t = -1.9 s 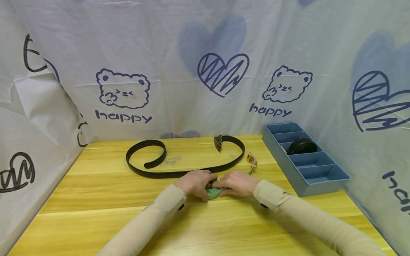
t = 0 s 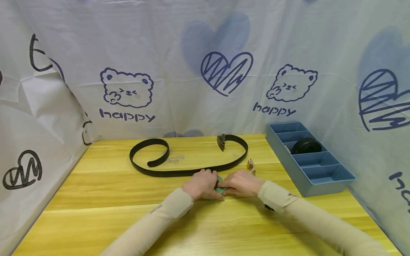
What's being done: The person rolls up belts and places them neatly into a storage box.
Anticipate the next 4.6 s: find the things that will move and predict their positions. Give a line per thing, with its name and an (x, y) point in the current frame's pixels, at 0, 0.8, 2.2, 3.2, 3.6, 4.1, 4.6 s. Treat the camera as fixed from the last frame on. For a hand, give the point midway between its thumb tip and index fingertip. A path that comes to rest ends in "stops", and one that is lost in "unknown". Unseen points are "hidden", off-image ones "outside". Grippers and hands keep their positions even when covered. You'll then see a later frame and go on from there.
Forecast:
mint green belt: (220, 189) (221, 190) (221, 188) (222, 188) (224, 190) (223, 195) (229, 189)
left hand: (218, 186) (221, 186) (219, 184) (222, 180) (225, 183) (223, 190) (227, 188)
right hand: (218, 188) (220, 186) (220, 188) (222, 181) (221, 190) (227, 192) (231, 183)

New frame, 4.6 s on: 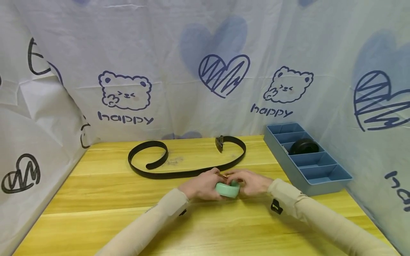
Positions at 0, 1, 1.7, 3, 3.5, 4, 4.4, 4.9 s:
mint green belt: (227, 190) (228, 175) (226, 176) (232, 173) (255, 156) (287, 145) (307, 146) (305, 152)
left hand: (226, 189) (222, 178) (220, 183) (231, 177) (243, 158) (259, 163) (273, 169) (289, 179)
right hand: (230, 184) (224, 178) (223, 175) (226, 173) (248, 159) (277, 147) (296, 147) (298, 151)

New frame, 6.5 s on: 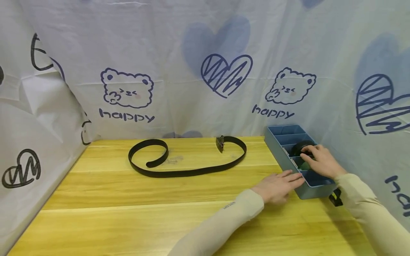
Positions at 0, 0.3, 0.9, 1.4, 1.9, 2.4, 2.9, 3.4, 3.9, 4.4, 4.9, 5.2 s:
black belt with metal buckle: (174, 174) (174, 174) (174, 174) (174, 174) (192, 172) (189, 174) (191, 173) (200, 174) (212, 181) (215, 180) (211, 186) (210, 187)
left hand: (291, 185) (271, 175) (233, 170) (212, 172) (193, 167) (175, 166) (177, 172) (195, 173) (210, 173) (206, 174) (211, 174) (200, 173)
right hand: (295, 151) (281, 154) (247, 167) (227, 167) (224, 166) (234, 166) (235, 167) (212, 171) (215, 176) (230, 174) (212, 183) (216, 180)

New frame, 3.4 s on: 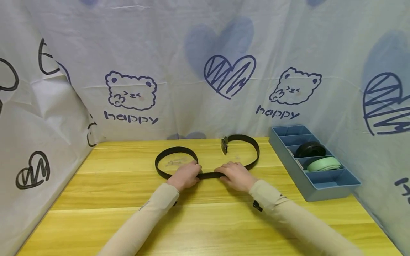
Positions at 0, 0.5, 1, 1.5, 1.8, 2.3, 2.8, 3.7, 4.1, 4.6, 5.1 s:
black belt with metal buckle: (204, 176) (215, 182) (218, 182) (214, 188) (213, 188) (209, 189) (208, 191) (206, 179) (206, 164) (205, 159) (204, 155)
left hand: (199, 175) (213, 174) (209, 175) (214, 175) (203, 175) (198, 168) (193, 166) (195, 170) (196, 172) (201, 171) (203, 172)
right hand: (215, 172) (219, 178) (234, 176) (216, 185) (219, 181) (210, 187) (211, 189) (203, 168) (203, 160) (198, 179) (203, 181)

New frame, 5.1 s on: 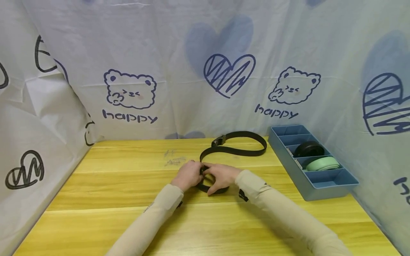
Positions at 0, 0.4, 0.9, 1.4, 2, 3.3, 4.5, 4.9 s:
black belt with metal buckle: (203, 154) (201, 146) (200, 140) (201, 140) (202, 139) stops
left hand: (203, 171) (203, 174) (203, 176) (211, 178) (205, 178) (207, 180) (210, 184) (211, 184)
right hand: (202, 181) (208, 180) (211, 181) (210, 187) (209, 185) stops

